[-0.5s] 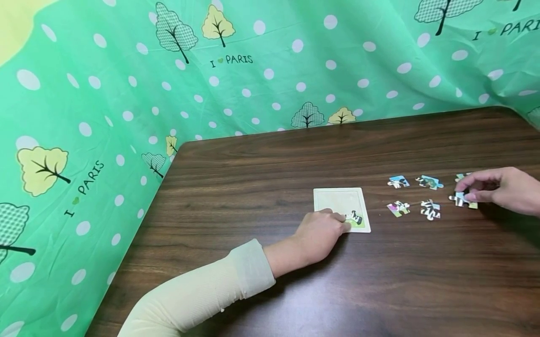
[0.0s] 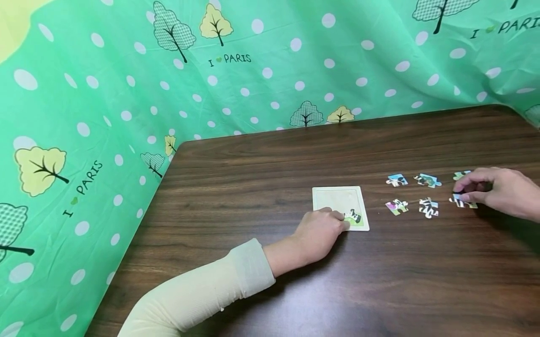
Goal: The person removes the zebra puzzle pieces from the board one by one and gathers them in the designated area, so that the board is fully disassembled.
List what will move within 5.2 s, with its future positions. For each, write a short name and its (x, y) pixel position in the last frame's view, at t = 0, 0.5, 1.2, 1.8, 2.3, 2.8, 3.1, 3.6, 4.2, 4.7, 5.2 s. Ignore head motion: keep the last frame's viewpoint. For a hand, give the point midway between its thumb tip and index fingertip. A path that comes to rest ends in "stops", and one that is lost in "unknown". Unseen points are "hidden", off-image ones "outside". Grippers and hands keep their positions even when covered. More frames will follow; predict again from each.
green corner puzzle piece with dark patch: hidden hidden (323, 217) (325, 216) (328, 214) (381, 217) (403, 230) (405, 233) stops
left hand: (347, 231) (343, 222) (330, 217) stops
right hand: (468, 196) (412, 195) (338, 213) (336, 215) (339, 210) (395, 213) (417, 226) (414, 228) (345, 220) stops

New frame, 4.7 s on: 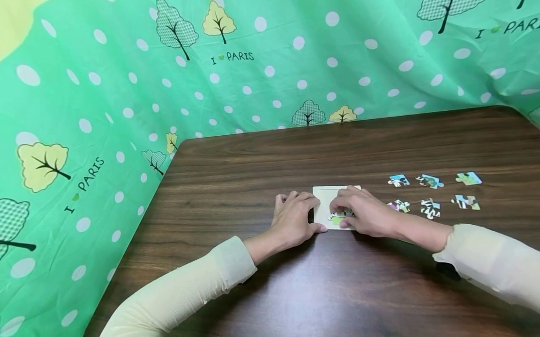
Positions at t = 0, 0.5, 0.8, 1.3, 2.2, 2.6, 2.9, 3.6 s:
green and white edge puzzle piece: (339, 219) (339, 218) (339, 219) (343, 218) (450, 233) (448, 234) (449, 239) hidden
right hand: (346, 223) (345, 222) (346, 222) (349, 224) (458, 235) (447, 230) (380, 215) (362, 226)

